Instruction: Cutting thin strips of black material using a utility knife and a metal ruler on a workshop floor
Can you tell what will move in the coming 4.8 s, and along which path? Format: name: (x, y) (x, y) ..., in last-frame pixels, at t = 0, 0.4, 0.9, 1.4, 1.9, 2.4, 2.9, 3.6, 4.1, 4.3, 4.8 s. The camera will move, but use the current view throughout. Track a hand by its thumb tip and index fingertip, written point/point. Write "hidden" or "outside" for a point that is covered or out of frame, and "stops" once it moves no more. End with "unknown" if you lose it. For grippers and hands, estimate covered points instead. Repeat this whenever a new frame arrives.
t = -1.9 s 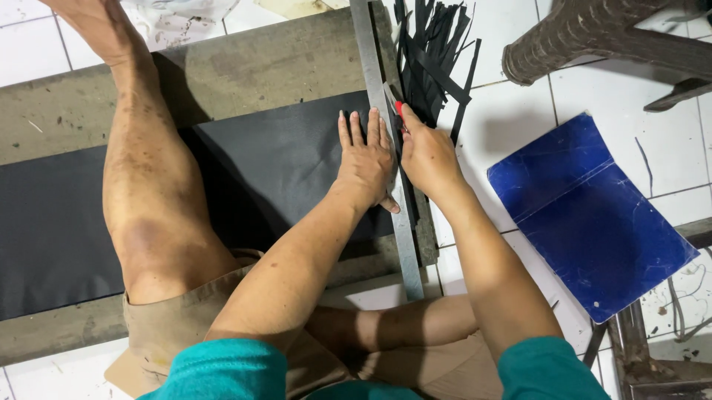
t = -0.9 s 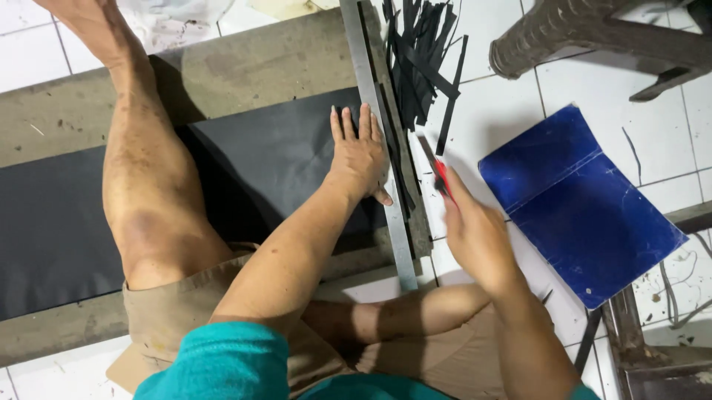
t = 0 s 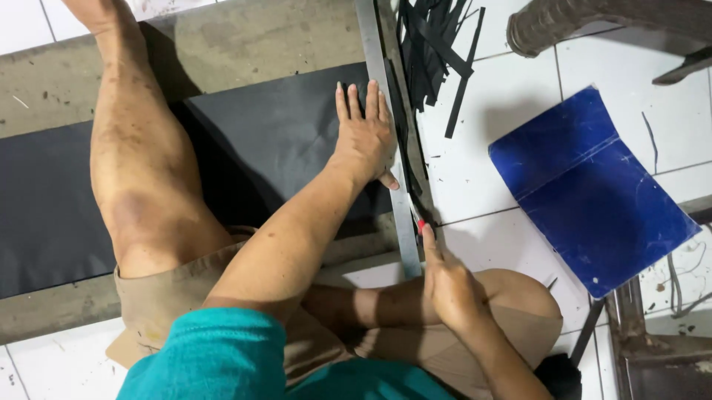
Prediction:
red utility knife: (422, 226) (436, 244) (401, 81) (415, 197) (452, 204) (394, 81) (420, 225) (408, 90) (408, 152) (422, 224) (455, 183)
right hand: (431, 265)/(427, 225) (453, 280)/(443, 243) (408, 110)/(403, 78) (427, 233)/(419, 193) (467, 237)/(458, 194) (402, 109)/(396, 79) (431, 272)/(421, 225) (414, 122)/(410, 87) (421, 190)/(412, 151) (434, 268)/(426, 219) (464, 214)/(460, 173)

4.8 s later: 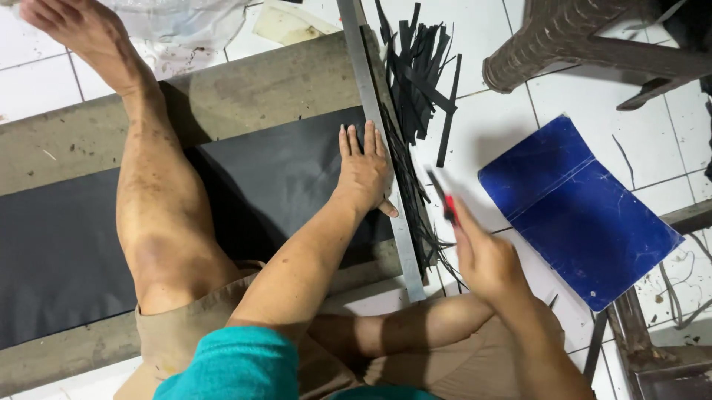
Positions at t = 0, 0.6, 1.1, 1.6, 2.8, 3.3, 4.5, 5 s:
red utility knife: (449, 207) (392, 128) (425, 265) (409, 133) (442, 233) (391, 115) (409, 131) (399, 161)
right hand: (460, 236)/(453, 198) (405, 153)/(394, 124) (439, 302)/(434, 262) (420, 162)/(412, 130) (458, 267)/(445, 225) (399, 139)/(392, 111) (418, 161)/(412, 129) (414, 194)/(405, 157)

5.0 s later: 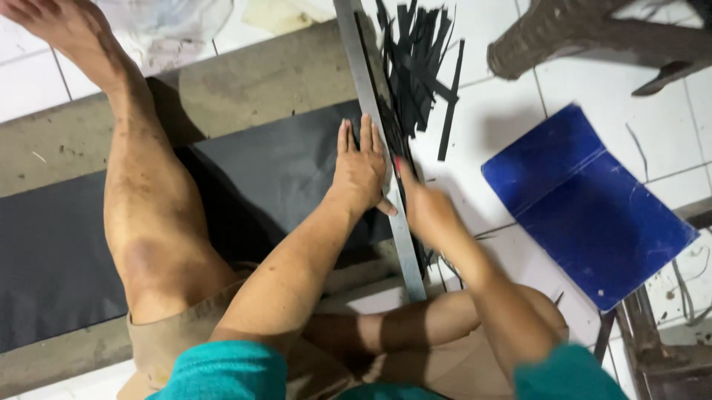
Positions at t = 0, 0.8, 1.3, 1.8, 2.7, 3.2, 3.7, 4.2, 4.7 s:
red utility knife: (398, 163) (418, 148) (389, 138) (427, 264) (388, 129) (427, 262) (402, 123) (401, 171) (428, 261)
right hand: (414, 198)/(405, 159) (428, 180)/(424, 146) (405, 166)/(392, 134) (447, 305)/(438, 262) (407, 162)/(393, 125) (443, 297)/(436, 260) (411, 154)/(404, 120) (417, 206)/(405, 172) (449, 302)/(440, 255)

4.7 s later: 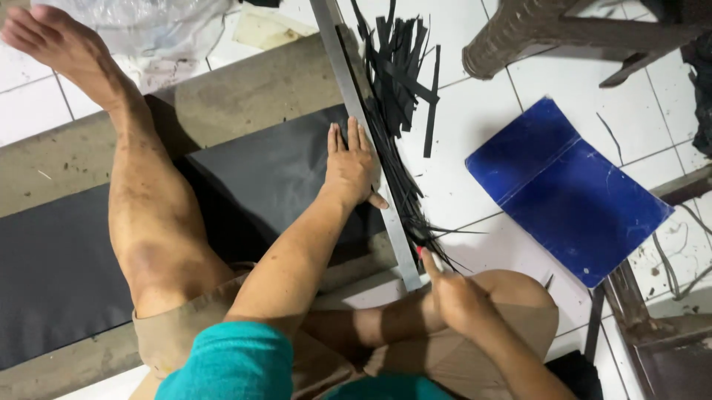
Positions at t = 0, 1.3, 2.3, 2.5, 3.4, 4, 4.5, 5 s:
red utility knife: (419, 252) (420, 245) (374, 139) (397, 203) (363, 117) (396, 137) (362, 109) (390, 129)
left hand: (381, 209)/(358, 128) (380, 212)/(354, 129) (380, 207)/(355, 125) (381, 208)/(355, 127) (375, 193)/(353, 123) (378, 206)/(353, 125) (378, 200)/(355, 122) (378, 208)/(352, 126)
right hand: (441, 289)/(430, 245) (444, 282)/(427, 247) (391, 170)/(377, 136) (417, 235)/(401, 201) (377, 147)/(367, 117) (408, 170)/(399, 132) (377, 138)/(365, 107) (403, 157)/(395, 127)

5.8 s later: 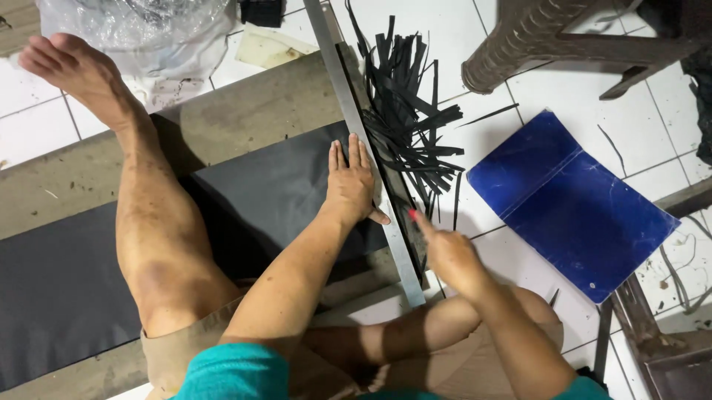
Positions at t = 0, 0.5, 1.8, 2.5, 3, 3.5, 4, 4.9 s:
red utility knife: (413, 214) (367, 124) (389, 205) (418, 168) (362, 126) (428, 140) (414, 237) (487, 224)
right hand: (430, 243)/(421, 209) (387, 161)/(376, 134) (413, 225)/(402, 197) (423, 198)/(419, 164) (383, 162)/(369, 134) (434, 183)/(431, 140) (423, 266)/(412, 231) (487, 243)/(477, 204)

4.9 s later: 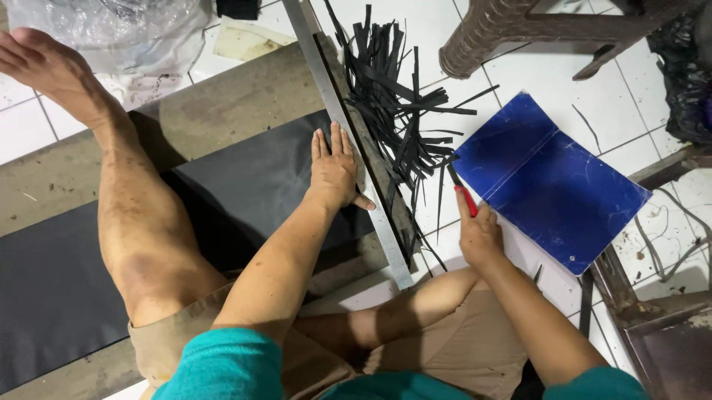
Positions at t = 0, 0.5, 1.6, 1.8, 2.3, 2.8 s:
red utility knife: (467, 200) (474, 215) stops
bunch of thin black strips: (389, 102) (389, 102) (389, 102) (389, 102) (388, 85) (400, 85)
right hand: (469, 227)/(458, 190) (402, 184)/(398, 181) (406, 239)/(412, 234) (425, 187)/(422, 180) (402, 145)/(404, 122) (388, 253)/(394, 213)

